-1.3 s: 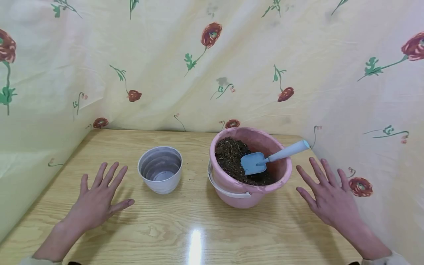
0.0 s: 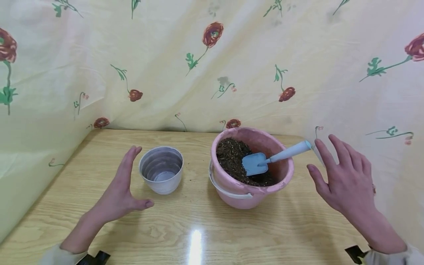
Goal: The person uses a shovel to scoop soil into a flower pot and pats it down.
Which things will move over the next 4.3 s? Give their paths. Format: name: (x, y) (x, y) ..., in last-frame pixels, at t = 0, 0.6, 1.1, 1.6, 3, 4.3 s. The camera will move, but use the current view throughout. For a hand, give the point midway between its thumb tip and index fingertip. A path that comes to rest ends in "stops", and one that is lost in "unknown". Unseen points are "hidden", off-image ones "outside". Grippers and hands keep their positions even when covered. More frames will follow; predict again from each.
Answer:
small light blue garden shovel: (269, 160) (269, 160) (269, 160) (269, 160) (269, 160) (267, 145)
left hand: (153, 176) (160, 176) (166, 175) (185, 171) (228, 156) (243, 154)
right hand: (322, 156) (315, 154) (313, 153) (303, 151) (279, 153) (283, 147)

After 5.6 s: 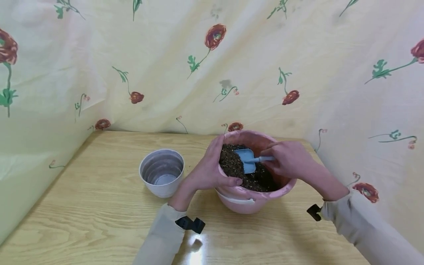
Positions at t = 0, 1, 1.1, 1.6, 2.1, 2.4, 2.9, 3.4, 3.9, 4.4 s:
small light blue garden shovel: (256, 160) (256, 162) (256, 162) (256, 163) stops
right hand: (269, 163) (268, 165) (268, 165) (268, 166) (268, 169) stops

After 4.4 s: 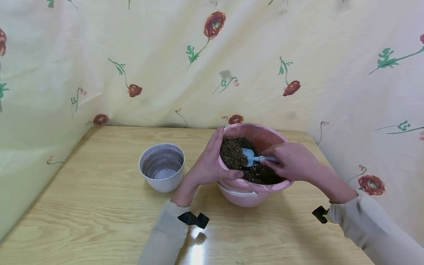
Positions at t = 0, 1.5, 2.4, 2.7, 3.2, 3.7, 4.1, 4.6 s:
small light blue garden shovel: (256, 158) (267, 147) (259, 143) (252, 141) (232, 135) (215, 131) (202, 132) (195, 135)
left hand: (239, 148) (238, 147) (221, 148) (212, 148) (195, 148) (179, 147) unknown
right hand: (269, 163) (283, 153) (272, 147) (265, 146) (242, 137) (230, 136) (217, 137) (211, 140)

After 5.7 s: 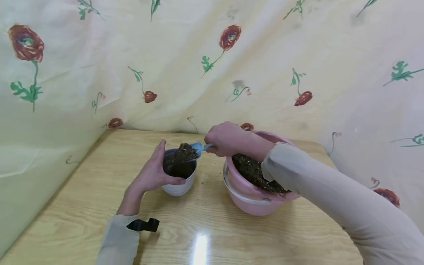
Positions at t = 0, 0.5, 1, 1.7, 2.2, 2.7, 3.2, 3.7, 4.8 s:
small light blue garden shovel: (203, 148) (199, 149) (196, 147) (201, 141) (218, 133) (244, 126) (270, 132) (283, 139) (280, 143)
right hand: (219, 150) (213, 150) (210, 146) (217, 140) (236, 132) (264, 131) (290, 137) (303, 144) (293, 146)

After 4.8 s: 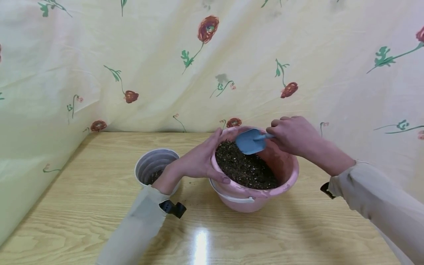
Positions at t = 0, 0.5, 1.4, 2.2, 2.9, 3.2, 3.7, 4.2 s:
small light blue garden shovel: (264, 137) (260, 138) (259, 153) (256, 160) (255, 160) (254, 162) (253, 160) (250, 158)
right hand: (278, 140) (270, 139) (270, 153) (268, 161) (267, 162) (272, 163) (270, 160) (264, 162)

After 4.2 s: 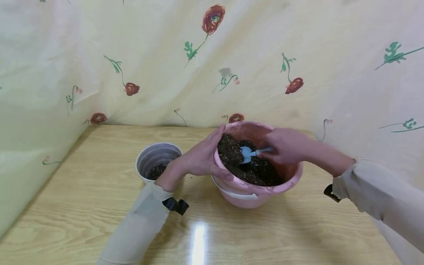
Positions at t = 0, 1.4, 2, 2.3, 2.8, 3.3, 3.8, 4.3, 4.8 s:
small light blue garden shovel: (254, 154) (252, 153) (258, 149) (261, 147) (264, 142) (264, 143) (264, 142) (262, 142) (253, 140)
left hand: (235, 148) (236, 148) (239, 148) (237, 148) (236, 148) (235, 147) (237, 143) (236, 143) (224, 143)
right hand: (267, 158) (266, 153) (271, 152) (275, 150) (279, 146) (278, 146) (278, 146) (276, 145) (267, 145)

